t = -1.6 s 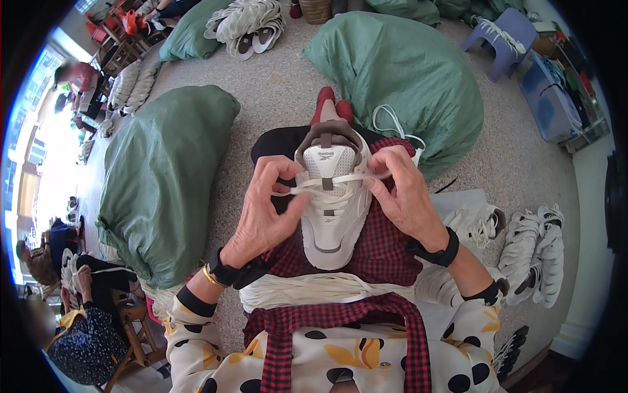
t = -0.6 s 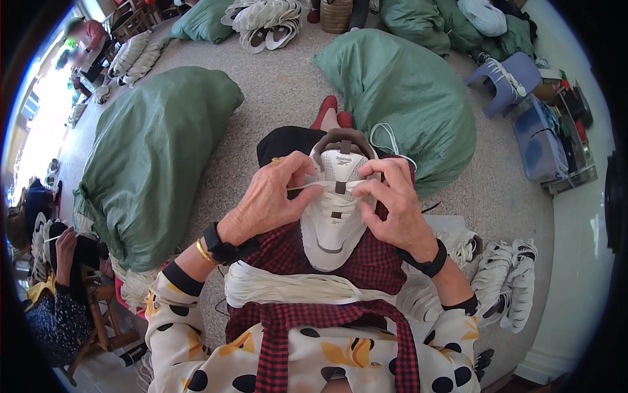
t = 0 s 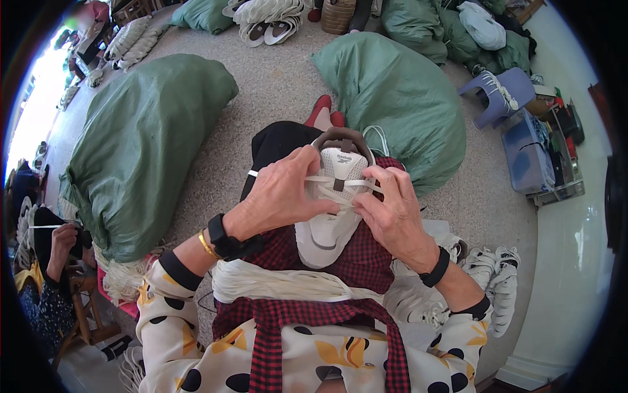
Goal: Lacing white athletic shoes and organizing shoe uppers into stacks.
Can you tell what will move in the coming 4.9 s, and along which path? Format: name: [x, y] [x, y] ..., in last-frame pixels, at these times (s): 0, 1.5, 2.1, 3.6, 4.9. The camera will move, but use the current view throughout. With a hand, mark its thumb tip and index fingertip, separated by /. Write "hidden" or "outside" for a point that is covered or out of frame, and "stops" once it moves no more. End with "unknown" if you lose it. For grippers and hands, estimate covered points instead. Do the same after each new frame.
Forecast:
left hand: [330, 204]/[311, 169] [334, 206]/[313, 170] [282, 139]/[272, 150] [301, 170]/[290, 174] [157, 162]/[162, 158]
right hand: [362, 209]/[366, 203] [364, 201]/[365, 203] [365, 201]/[361, 184] [341, 182]/[348, 176] [465, 216]/[466, 216]

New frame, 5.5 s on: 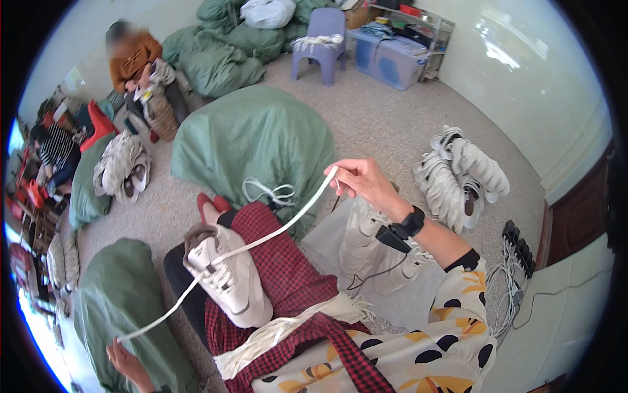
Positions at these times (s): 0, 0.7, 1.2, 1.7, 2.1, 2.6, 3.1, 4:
white shoelace: [216, 265] [218, 271] [221, 270] [223, 273] [229, 271] [229, 276] [225, 272] [227, 258]
left hand: [117, 344]/[113, 336] [180, 266]/[179, 258] [198, 277]/[195, 273] [203, 280]/[201, 278] [207, 275]/[202, 274] [202, 275]/[202, 269] [200, 271]/[197, 262] [186, 264]/[196, 252]
right hand: [335, 170]/[327, 176] [232, 236]/[231, 235] [237, 249]/[240, 245] [241, 255]/[230, 254] [235, 228]/[218, 231] [215, 262]/[205, 258] [212, 259]/[199, 253] [259, 161]/[256, 163]

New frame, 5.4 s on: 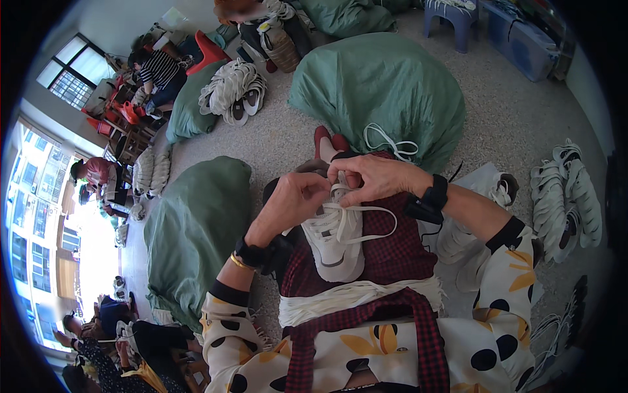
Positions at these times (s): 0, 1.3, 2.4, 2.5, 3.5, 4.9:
white shoelace: [336, 218] [335, 203] [329, 206] [329, 206] [323, 208] [323, 205]
left hand: [324, 194]/[325, 190] [221, 202]/[223, 201] [301, 210]/[299, 205] [302, 211]/[301, 207] [292, 208]/[292, 204] [244, 216]/[246, 207]
right hand: [344, 210]/[336, 182] [354, 190]/[346, 182] [371, 180]/[359, 178] [369, 180]/[356, 177] [336, 192]/[340, 188] [412, 136]/[398, 132]

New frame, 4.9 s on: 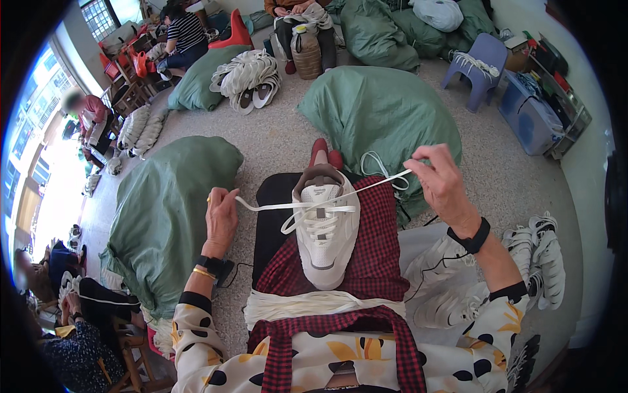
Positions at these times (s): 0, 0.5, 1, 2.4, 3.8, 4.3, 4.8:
white shoelace: [320, 210] [332, 211] [337, 216] [324, 218] [320, 212] [324, 210] [348, 207]
left hand: [233, 200]/[237, 192] [322, 193]/[330, 191] [324, 203]/[330, 199] [299, 206]/[302, 200] [281, 192]/[282, 190] [288, 214]/[286, 202] [280, 226]/[282, 221]
right hand: [420, 171]/[411, 164] [361, 196]/[362, 191] [355, 206]/[358, 203] [318, 195]/[313, 187] [322, 187]/[323, 184] [341, 186]/[341, 179] [337, 177]/[352, 179]

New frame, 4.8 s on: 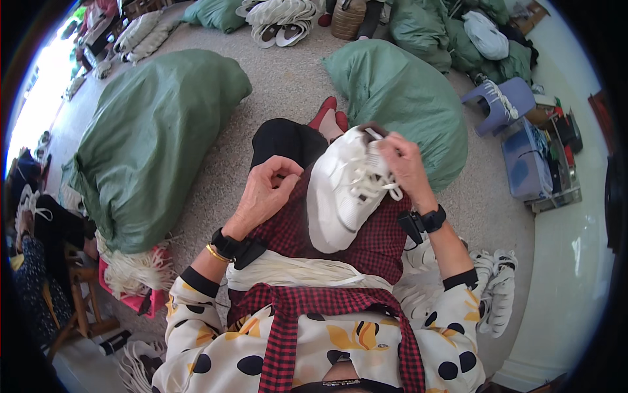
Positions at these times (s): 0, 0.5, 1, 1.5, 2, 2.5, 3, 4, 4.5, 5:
stack of white shoe uppers: [348, 192] [421, 172] [356, 196] [347, 196] [406, 190] [395, 201] [368, 214] [499, 243] [477, 311] [429, 302]
white shoelace: [373, 181] [441, 162] [363, 182] [358, 180] [437, 179] [431, 194] [393, 257] [497, 265] [478, 326] [418, 307]
left hand: [294, 177]/[297, 171] [318, 195]/[317, 179] [320, 156]/[322, 162] [320, 155]/[324, 163] [325, 160]/[327, 167] [333, 146]/[333, 161] [355, 164]/[357, 161] [464, 193]/[462, 185] [409, 227]/[409, 229] [396, 236]/[399, 236]
right hand: [376, 148]/[384, 154] [460, 132]/[436, 132] [375, 153]/[383, 153] [361, 148]/[368, 150] [446, 153]/[438, 160] [454, 164]/[439, 168] [409, 234]/[398, 220] [507, 275]/[528, 259] [486, 322]/[493, 314] [430, 307]/[434, 303]

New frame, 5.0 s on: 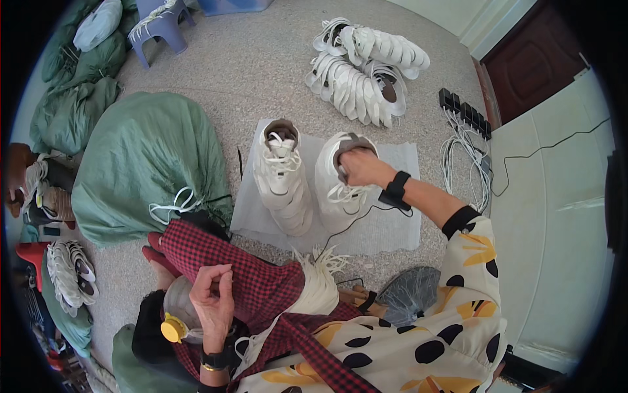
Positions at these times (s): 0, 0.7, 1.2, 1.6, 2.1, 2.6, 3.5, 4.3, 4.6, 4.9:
stack of white shoe uppers: [343, 175] [339, 164] [329, 162] [320, 170] [310, 166] [305, 162] [303, 152] [312, 146] stops
white shoelace: [346, 193] [343, 155] [329, 155] [314, 168] [298, 156] [282, 145] [279, 112] [300, 101] [298, 99] [287, 100]
left hand: [227, 274]/[228, 270] [233, 282]/[233, 275] [235, 282]/[235, 275] [237, 279]/[237, 273] [235, 280]/[236, 274] [238, 282]/[237, 276] [237, 283]/[236, 277] [237, 281]/[236, 276] [240, 286]/[238, 280] [240, 287]/[237, 281]
right hand: [350, 176]/[347, 167] [359, 140]/[345, 122] [343, 148]/[336, 139] [324, 157]/[322, 153] [306, 145]/[304, 142] [291, 138]/[284, 134] [299, 128]/[296, 112] [317, 124]/[318, 123] [306, 115]/[305, 110] [296, 116]/[293, 106]

